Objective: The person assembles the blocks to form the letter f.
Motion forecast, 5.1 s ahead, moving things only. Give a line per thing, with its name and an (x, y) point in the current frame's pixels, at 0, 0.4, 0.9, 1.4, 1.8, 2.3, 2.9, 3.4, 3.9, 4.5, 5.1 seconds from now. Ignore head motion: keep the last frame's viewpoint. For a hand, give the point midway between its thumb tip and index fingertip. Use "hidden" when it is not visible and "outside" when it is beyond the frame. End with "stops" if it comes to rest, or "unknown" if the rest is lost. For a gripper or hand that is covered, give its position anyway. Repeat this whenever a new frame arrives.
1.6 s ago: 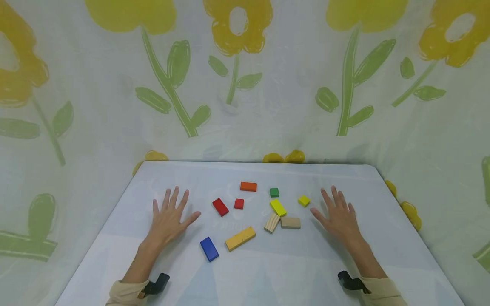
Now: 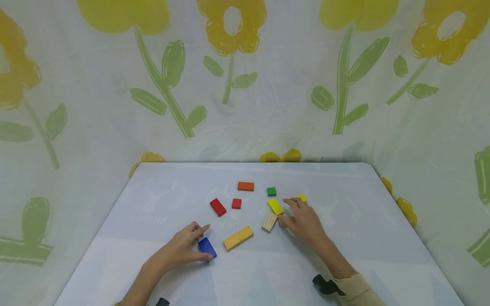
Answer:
blue rectangular block: (207, 249) (208, 249) (212, 249) (219, 257) (222, 262) (223, 262) (223, 262) (228, 259) (233, 256) (239, 254) (245, 248)
long amber block: (238, 238) (238, 238) (238, 238) (238, 238) (238, 238) (239, 237) (240, 237) (240, 233) (243, 228) (246, 226) (249, 221)
left hand: (211, 243) (210, 251) (211, 253) (218, 260) (222, 266) (222, 265) (223, 264) (227, 262) (233, 259) (238, 256) (243, 252)
right hand: (280, 210) (276, 212) (270, 215) (263, 219) (255, 227) (247, 233) (245, 236) (243, 234) (244, 231) (245, 228) (248, 223)

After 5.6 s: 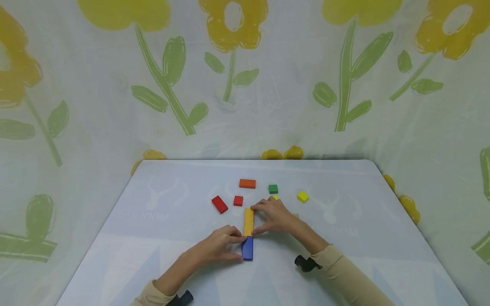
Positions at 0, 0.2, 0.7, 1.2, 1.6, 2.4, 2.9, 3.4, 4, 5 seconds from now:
striped wooden block: (271, 219) (271, 219) (271, 219) (271, 219) (271, 219) (271, 219) (271, 219) (271, 219) (272, 220) (266, 208)
right hand: (249, 223) (249, 224) (248, 224) (248, 225) (248, 225) (249, 224) (263, 216) (270, 220) (271, 222) (264, 210)

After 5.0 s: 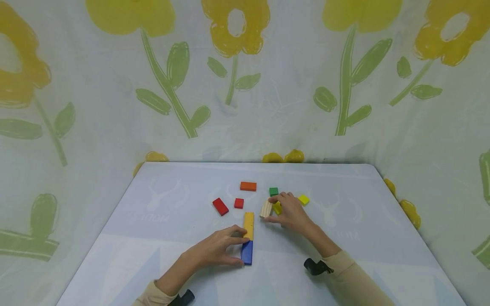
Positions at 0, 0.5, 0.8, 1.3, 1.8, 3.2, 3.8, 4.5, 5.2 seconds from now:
striped wooden block: (266, 209) (259, 202) (256, 201) (254, 200) (251, 202) (248, 207) stops
left hand: (246, 255) (246, 254) (246, 254) (246, 254) (246, 254) (245, 258) (245, 258) (238, 232) (220, 206)
right hand: (265, 212) (257, 204) (255, 202) (253, 202) (251, 203) (248, 207) (250, 206) (252, 211) (250, 216)

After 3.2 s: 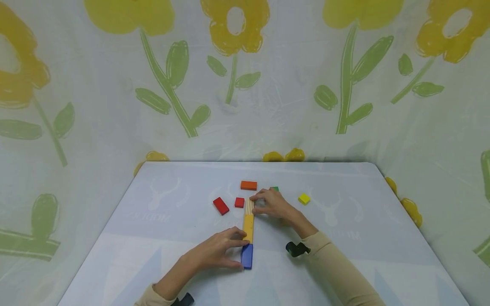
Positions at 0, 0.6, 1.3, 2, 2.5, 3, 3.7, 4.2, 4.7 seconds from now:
red rectangular block: (221, 206) (221, 206) (221, 206) (221, 206) (222, 206) (224, 208) (230, 210) (233, 206) (235, 201)
left hand: (246, 258) (246, 257) (239, 232) (220, 206) (218, 205) (218, 207) (224, 210) (227, 206) (229, 202)
right hand: (249, 207) (251, 206) (253, 210) (250, 215) (245, 223) (245, 227) (244, 228) unknown

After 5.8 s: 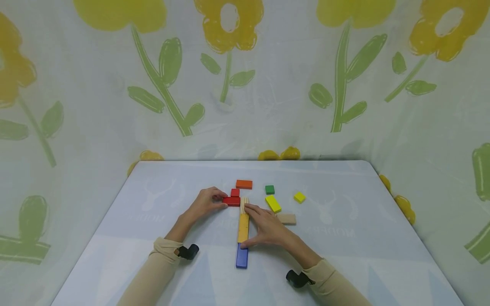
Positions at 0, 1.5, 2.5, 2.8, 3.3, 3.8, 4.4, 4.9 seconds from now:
left hand: (226, 202) (226, 203) (236, 216) (239, 225) (242, 231) (242, 233) unknown
right hand: (239, 227) (239, 227) (238, 227) (240, 225) (252, 214) (261, 208) (273, 205) (274, 210)

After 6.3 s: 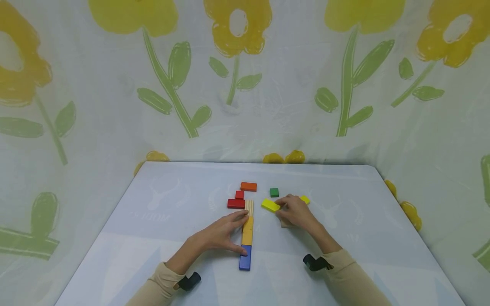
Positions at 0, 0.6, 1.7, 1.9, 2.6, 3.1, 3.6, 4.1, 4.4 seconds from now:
right hand: (274, 209) (269, 206) (265, 206) (265, 206) (265, 206) (265, 205) (279, 210) (287, 219) (287, 220)

